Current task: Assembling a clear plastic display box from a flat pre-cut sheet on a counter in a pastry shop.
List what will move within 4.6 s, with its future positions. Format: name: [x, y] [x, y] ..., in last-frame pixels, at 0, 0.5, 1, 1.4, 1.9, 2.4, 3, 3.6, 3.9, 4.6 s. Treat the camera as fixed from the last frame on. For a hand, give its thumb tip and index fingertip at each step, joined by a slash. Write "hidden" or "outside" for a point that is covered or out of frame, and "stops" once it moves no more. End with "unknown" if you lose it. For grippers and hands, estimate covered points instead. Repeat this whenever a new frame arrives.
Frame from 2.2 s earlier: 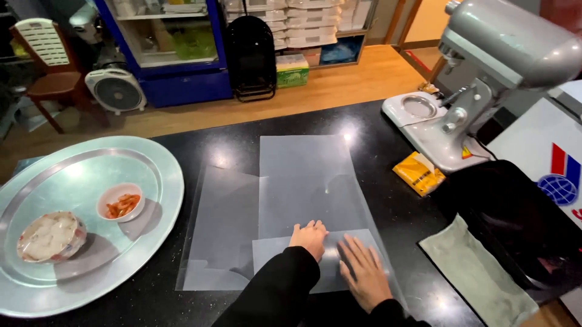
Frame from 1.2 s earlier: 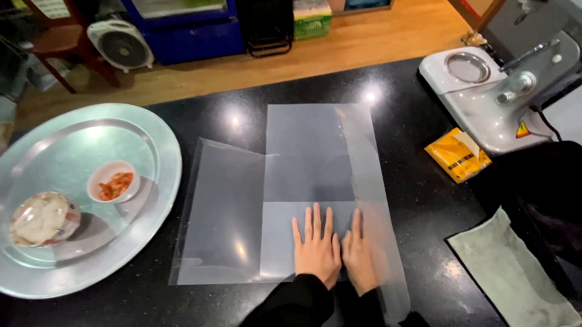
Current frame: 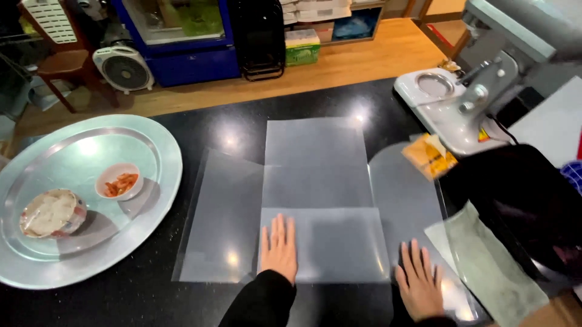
clear plastic box sheet: [318, 207] [291, 206] [291, 205] [288, 200] [287, 208] [284, 207] [285, 202] [308, 197] [300, 202] [301, 198]
left hand: [284, 252]/[290, 218] [359, 294]/[365, 266] [369, 295]/[369, 277] [373, 270]/[371, 272] [375, 280]/[362, 255] [370, 282]/[363, 257] [291, 267]/[285, 251] [260, 242]/[247, 228] [315, 274]/[277, 243] [287, 276]/[279, 242]
right hand: [396, 264]/[400, 241] [364, 292]/[371, 261] [397, 297]/[390, 290] [399, 272]/[393, 267] [383, 252]/[383, 241] [406, 258]/[409, 235] [402, 246]/[413, 240] [374, 275]/[380, 280] [345, 291]/[348, 306] [354, 267]/[361, 258]

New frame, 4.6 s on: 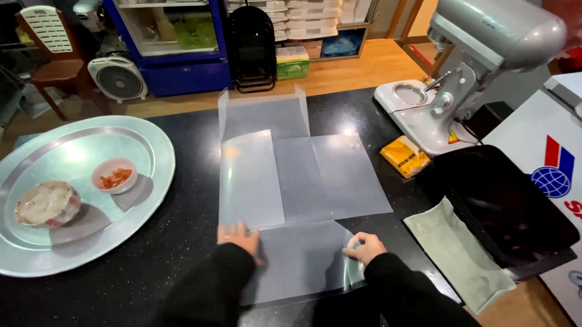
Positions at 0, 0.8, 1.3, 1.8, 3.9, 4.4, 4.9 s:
clear plastic box sheet: [291, 191] [290, 189] [286, 187] [285, 189] [283, 201] [278, 202] [278, 203]
left hand: [277, 261]/[270, 230] [321, 254]/[325, 236] [334, 264]/[326, 236] [335, 283]/[325, 240] unknown
right hand: [341, 257]/[347, 248] [315, 269]/[325, 236] [341, 271]/[323, 252] [328, 243]/[324, 218] [345, 194]/[353, 175] [314, 208]/[306, 193] [290, 223]/[286, 197]

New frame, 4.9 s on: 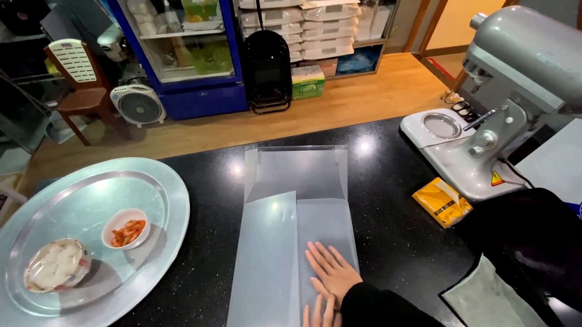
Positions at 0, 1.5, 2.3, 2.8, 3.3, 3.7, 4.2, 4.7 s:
clear plastic box sheet: [296, 250] [291, 250] [299, 255] [295, 265] [316, 272] [331, 253] [317, 262] [314, 292]
left hand: [342, 311]/[342, 303] [325, 319]/[321, 298] [333, 315]/[325, 291] outside/[281, 306] outside/[248, 293] [276, 289]/[267, 254] outside outside
right hand: [310, 280]/[305, 252] [309, 240]/[306, 216] [332, 301]/[337, 274] [331, 312]/[348, 269] [391, 298]/[379, 298] [397, 292]/[388, 292] [374, 296]/[378, 271] outside/[232, 315]

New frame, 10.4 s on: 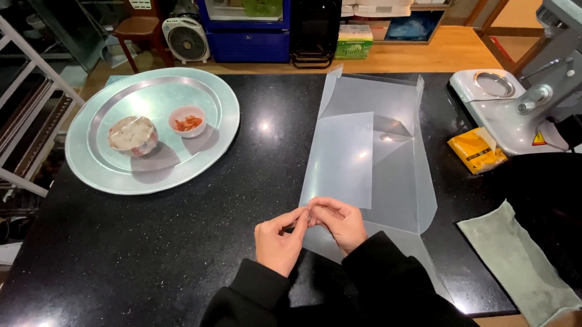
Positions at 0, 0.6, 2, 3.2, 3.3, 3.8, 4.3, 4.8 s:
clear plastic box sheet: [369, 173] [370, 171] [367, 161] [371, 168] [371, 167] [378, 173] [363, 180] [373, 155]
thin clear protective film: hidden hidden [332, 207] [349, 195] [347, 197] [366, 197] [397, 189] [369, 189]
left hand: [305, 214]/[311, 209] [305, 214]/[312, 207] [278, 208]/[276, 196] [309, 219]/[329, 230] [308, 218]/[331, 230] [317, 227]/[331, 240] [278, 191]/[295, 210] [261, 169]/[280, 178]
right hand: [313, 209]/[307, 208] [310, 209]/[309, 211] [361, 195]/[356, 196] [377, 170]/[382, 168] [375, 168]/[379, 172] [409, 163]/[406, 163] [427, 132]/[421, 125] [388, 185]/[392, 166]

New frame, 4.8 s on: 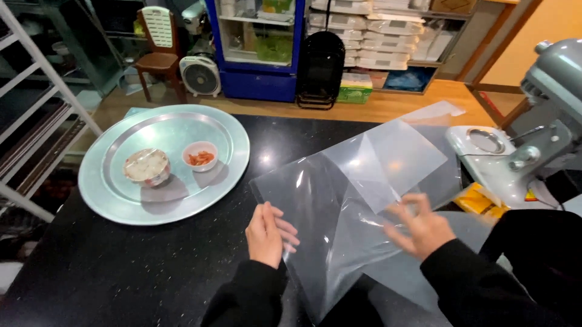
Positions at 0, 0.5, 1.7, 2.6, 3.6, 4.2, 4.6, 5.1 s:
clear plastic box sheet: [373, 200] [361, 198] [372, 200] [366, 198] [364, 202] [395, 238] [393, 222] [408, 228]
thin clear protective film: [368, 232] [349, 229] [419, 188] [410, 200] [373, 208] [400, 239] [402, 228] [387, 238]
left hand: [266, 206]/[283, 216] [267, 200]/[280, 207] [310, 252]/[319, 256] [274, 234]/[277, 231] [250, 153]/[267, 124] [341, 186]/[348, 187] [323, 169]/[326, 182] [368, 180]/[377, 180]
right hand: [386, 229]/[390, 211] [377, 219]/[366, 220] [505, 159]/[498, 153] [492, 176]/[492, 169] [398, 214]/[407, 206] [416, 200]/[436, 189] [436, 199]/[436, 195] [426, 201]/[422, 195]

